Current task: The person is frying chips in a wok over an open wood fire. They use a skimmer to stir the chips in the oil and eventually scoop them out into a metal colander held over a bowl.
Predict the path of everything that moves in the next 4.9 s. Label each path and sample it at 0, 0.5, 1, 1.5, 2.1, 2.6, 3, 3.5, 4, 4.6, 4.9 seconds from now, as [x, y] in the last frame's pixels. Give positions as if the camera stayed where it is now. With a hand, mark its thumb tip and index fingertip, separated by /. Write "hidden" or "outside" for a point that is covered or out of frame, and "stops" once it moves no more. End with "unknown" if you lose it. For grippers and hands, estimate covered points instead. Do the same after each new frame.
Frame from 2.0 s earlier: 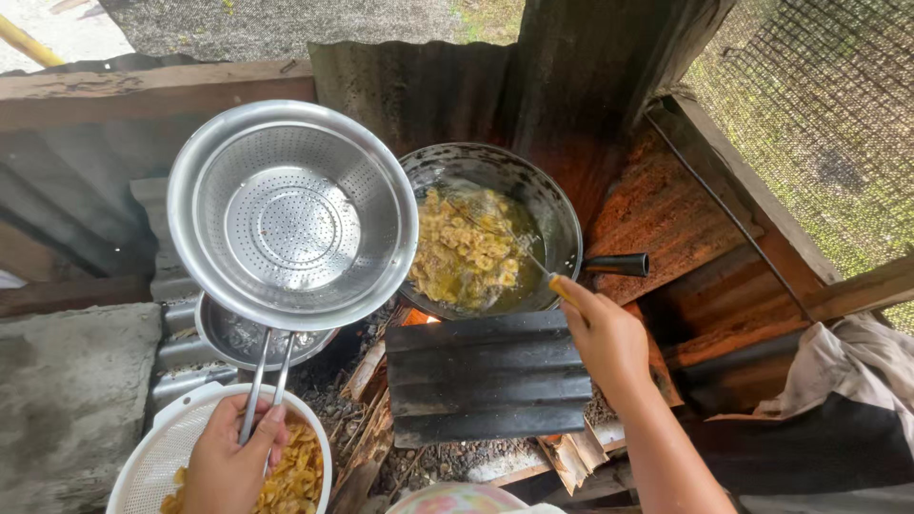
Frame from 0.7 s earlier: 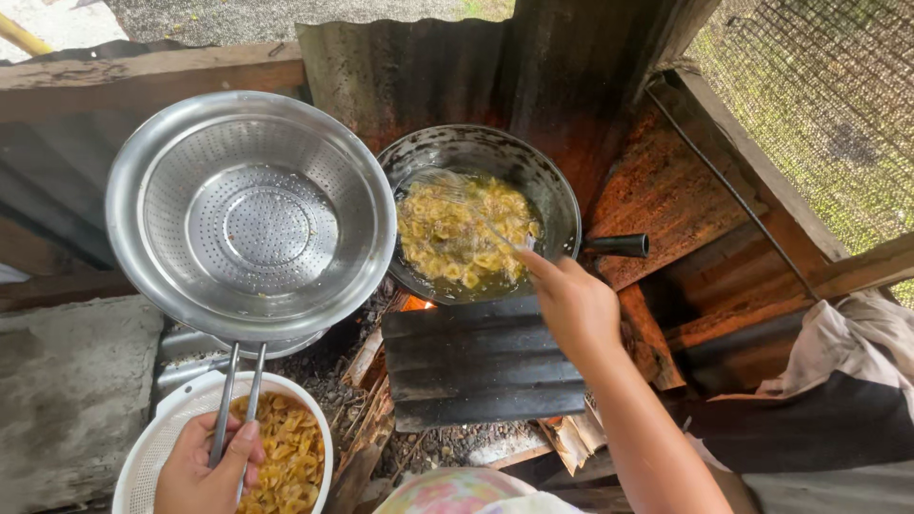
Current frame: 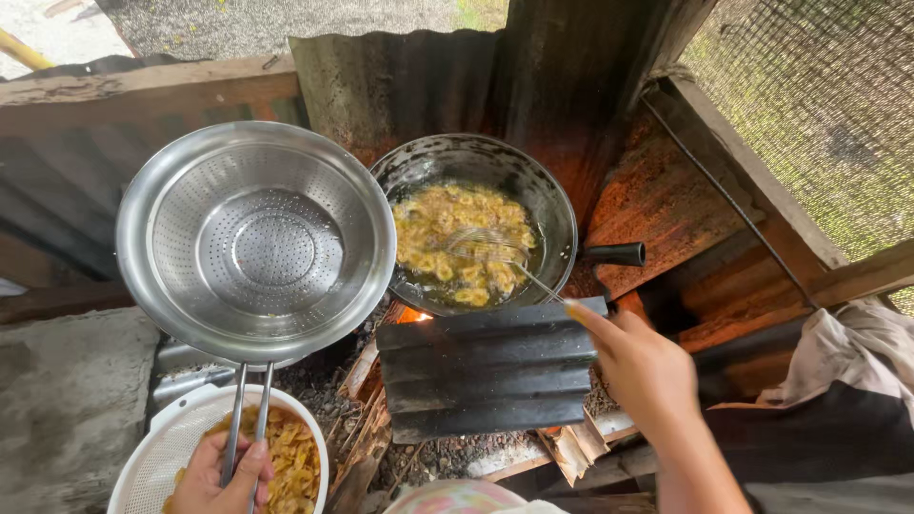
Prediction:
steel colander with long handle: [257, 243] [251, 240] [262, 244] [249, 230] [228, 248] [246, 239] [254, 245] [253, 248] [260, 244] [256, 242] [257, 252]
wire skimmer with yellow handle: [514, 264] [533, 289] [538, 256] [499, 246] [527, 270] [571, 217] [521, 199] [525, 277] [529, 274] [528, 237] [534, 227]
left hand: [260, 446]/[249, 445] [258, 451]/[245, 449] [264, 450]/[252, 447] [266, 433]/[256, 429] [253, 430]/[254, 397] [275, 429]/[271, 397] [277, 433]/[273, 403] [279, 434]/[272, 406] [282, 443]/[274, 413] stops
right hand: [596, 340]/[574, 306] [620, 371]/[604, 339] [573, 291]/[577, 271] [532, 268]/[531, 254] [589, 347]/[576, 313] [587, 289]/[593, 266] [558, 263]/[558, 240] [607, 349]/[585, 315] [602, 341]/[580, 310] [567, 304]/[569, 280] [557, 267]/[558, 243]

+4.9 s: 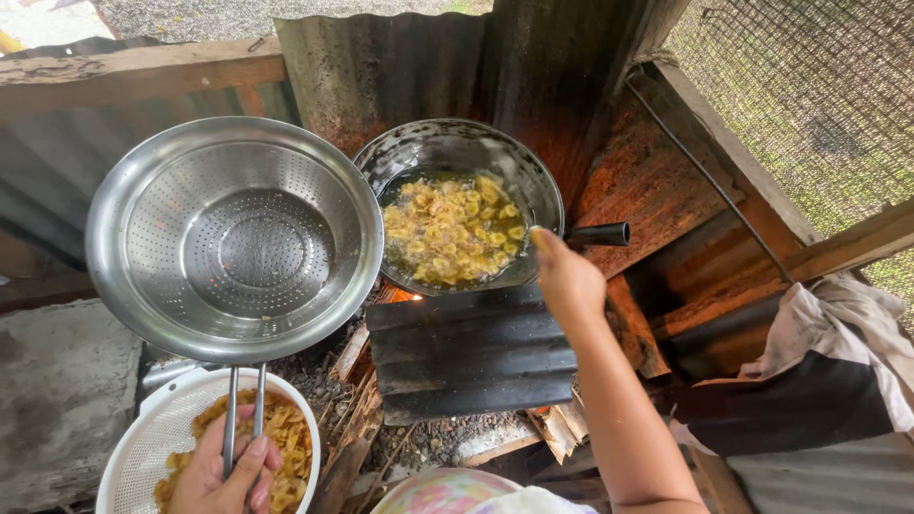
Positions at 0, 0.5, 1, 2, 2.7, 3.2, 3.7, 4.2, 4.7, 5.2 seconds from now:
steel colander with long handle: [234, 241] [231, 240] [245, 239] [225, 226] [226, 235] [230, 231] [224, 235] [223, 233] [222, 240] [207, 214]
wire skimmer with yellow handle: [517, 214] [511, 261] [517, 248] [553, 212] [503, 201] [469, 236] [496, 256] [482, 237] [545, 232] [520, 264]
left hand: [263, 438]/[255, 408] [272, 432]/[263, 403] [289, 435]/[278, 407] [266, 431]/[256, 399] [251, 435]/[243, 402] [243, 425]/[235, 397] [246, 426]/[242, 396] [250, 430]/[241, 401] [250, 436]/[243, 405] [247, 413]/[238, 384]
right hand: [540, 254]/[541, 230] [575, 314]/[553, 286] [596, 318]/[575, 285] [600, 284]/[595, 253] [535, 247]/[535, 224] [517, 285]/[505, 260] [562, 330]/[542, 299] [541, 293]/[511, 260] [631, 311]/[610, 277] [610, 342]/[590, 308]

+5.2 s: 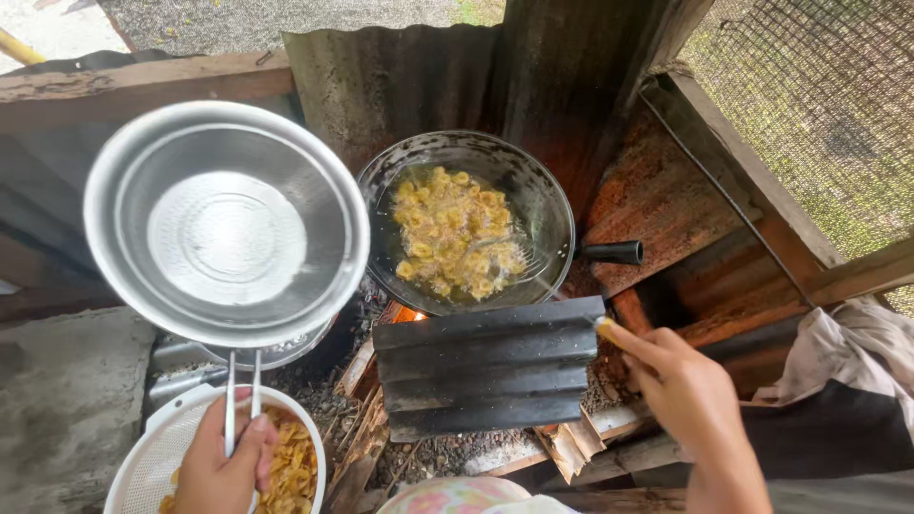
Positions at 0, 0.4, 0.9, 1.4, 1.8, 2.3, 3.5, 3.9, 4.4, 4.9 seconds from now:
steel colander with long handle: [227, 226] [178, 245] [218, 254] [244, 248] [230, 255] [211, 250] [197, 237] [201, 210] [171, 225] [193, 223]
wire skimmer with yellow handle: [534, 277] [523, 292] [468, 264] [531, 260] [516, 231] [506, 252] [549, 284] [563, 243] [546, 210] [528, 276]
batch of golden fried chips: [456, 231] [454, 232] [451, 233] [473, 239] [465, 230] [473, 233] [480, 233] [473, 224] [459, 239] [469, 237]
left hand: [262, 422]/[253, 392] [213, 422]/[196, 397] [250, 432]/[232, 408] [275, 439]/[255, 409] [273, 458]/[250, 429] [265, 454]/[239, 429] [258, 426]/[245, 399] [246, 418]/[226, 390] [238, 419]/[216, 396] [248, 427]/[226, 405]
right hand: [626, 358]/[606, 323] [616, 377]/[598, 339] [527, 310]/[509, 288] [599, 317]/[586, 289] [554, 264]/[550, 240] [581, 304]/[554, 270] [630, 381]/[610, 333] [600, 330]/[600, 299] [575, 285]/[577, 260] [603, 352]/[583, 315]

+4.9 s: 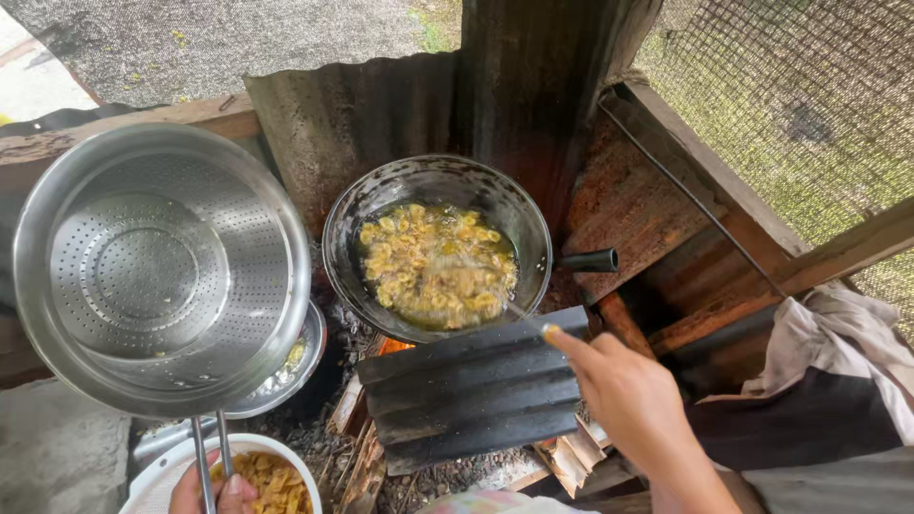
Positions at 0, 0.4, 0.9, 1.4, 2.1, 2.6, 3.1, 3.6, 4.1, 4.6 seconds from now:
steel colander with long handle: [163, 273] [174, 266] [191, 265] [177, 265] [157, 266] [189, 265] [167, 273] [168, 269] [176, 259] [177, 269]
wire skimmer with yellow handle: [497, 297] [514, 321] [530, 244] [489, 236] [498, 290] [535, 228] [501, 219] [492, 296] [484, 292] [504, 272]
left hand: [234, 475]/[209, 454] [245, 464]/[221, 439] [256, 463]/[233, 433] [250, 465]/[230, 439] [241, 479]/[216, 453] [249, 481]/[230, 455] [238, 483]/[218, 461] [239, 478]/[217, 456] [241, 480]/[223, 455] [245, 476]/[226, 452]
right hand: [575, 366]/[552, 330] [603, 390]/[573, 349] [567, 317]/[563, 290] [520, 288]/[514, 262] [584, 378]/[560, 340] [570, 303]/[570, 278] [531, 274]/[530, 249] [575, 369]/[545, 327] [546, 348]/[523, 317] [561, 323]/[549, 296]

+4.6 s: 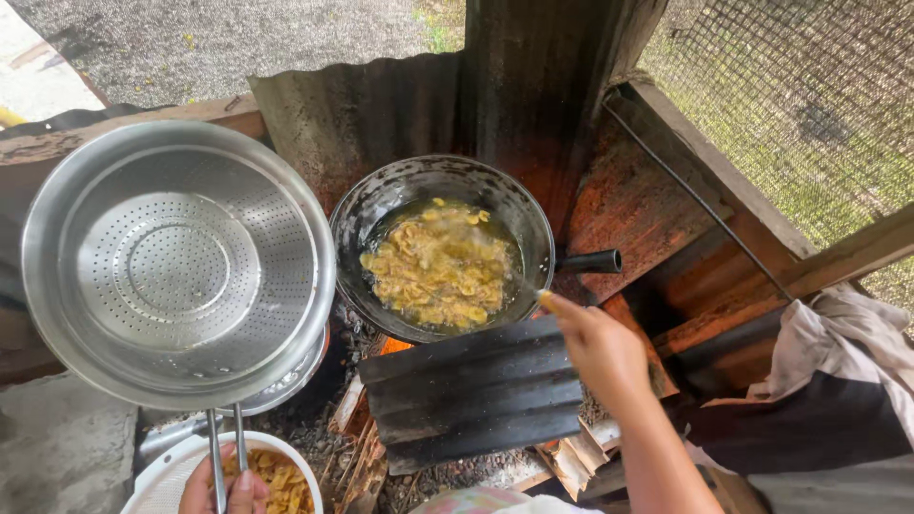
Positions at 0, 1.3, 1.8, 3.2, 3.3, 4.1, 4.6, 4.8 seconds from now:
steel colander with long handle: [180, 267] [185, 264] [193, 251] [175, 270] [184, 270] [210, 280] [307, 217] [364, 194]
wire skimmer with yellow handle: [507, 273] [489, 288] [508, 294] [488, 271] [468, 266] [441, 271] [502, 186] [481, 221]
batch of golden fried chips: [437, 266] [440, 269] [447, 263] [438, 264] [427, 267] [415, 288] [439, 289] [438, 296]
left hand: [245, 476]/[226, 451] [252, 473]/[236, 444] [255, 469]/[238, 440] [250, 483]/[232, 456] [254, 485]/[235, 457] [262, 486]/[244, 459] [317, 408]/[306, 376] [356, 360]/[352, 334]
right hand: [563, 325]/[552, 297] [571, 350]/[553, 324] [587, 365]/[567, 331] [532, 306]/[536, 296] [523, 308]/[524, 298] [511, 297]/[495, 299] [586, 272]/[570, 258] [549, 313]/[549, 283]

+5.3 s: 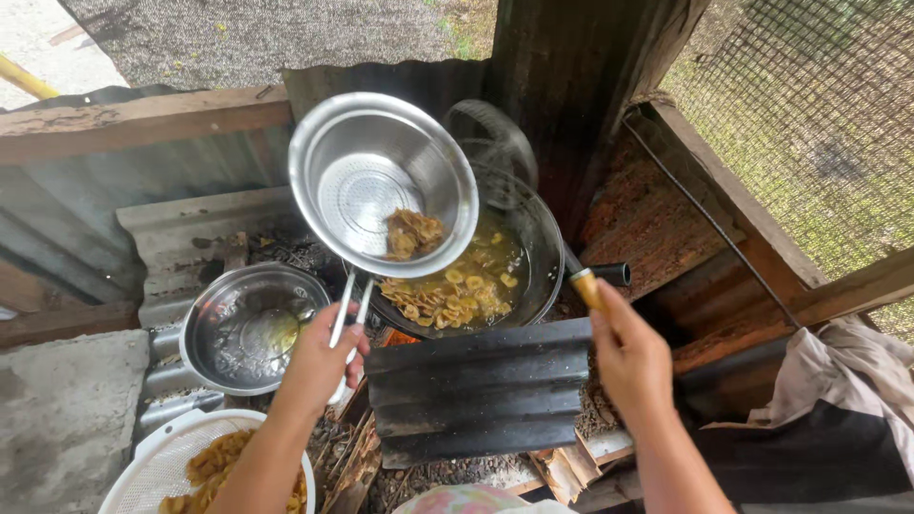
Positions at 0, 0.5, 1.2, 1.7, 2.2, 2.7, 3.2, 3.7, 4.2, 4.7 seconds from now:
steel colander with long handle: [383, 188] [295, 169] [277, 189] [326, 195] [372, 212] [341, 171] [337, 160] [353, 162] [348, 180] [402, 210]
wire skimmer with yellow handle: [521, 193] [533, 299] [485, 289] [495, 192] [458, 223] [552, 251] [461, 286] [459, 290] [538, 238] [462, 219]
batch of golden fried chips: [451, 290] [451, 290] [414, 270] [434, 179] [403, 246] [380, 212] [373, 200] [369, 202] [362, 218] [418, 240]
left hand: [360, 329]/[359, 311] [288, 339]/[285, 315] [275, 359]/[272, 334] [313, 358]/[310, 331] [339, 364]/[337, 338] [315, 338]/[315, 314] [311, 339]/[308, 311] [319, 336]/[315, 305] [313, 344]/[310, 314] [347, 354]/[349, 329]
right hand: [589, 318]/[597, 285] [600, 358]/[598, 335] [567, 321]/[550, 317] [576, 312]/[574, 281] [544, 330]/[537, 292] [585, 326]/[587, 299] [522, 336]/[514, 323] [536, 325]/[518, 319] [624, 310]/[609, 293] [535, 327]/[529, 292]

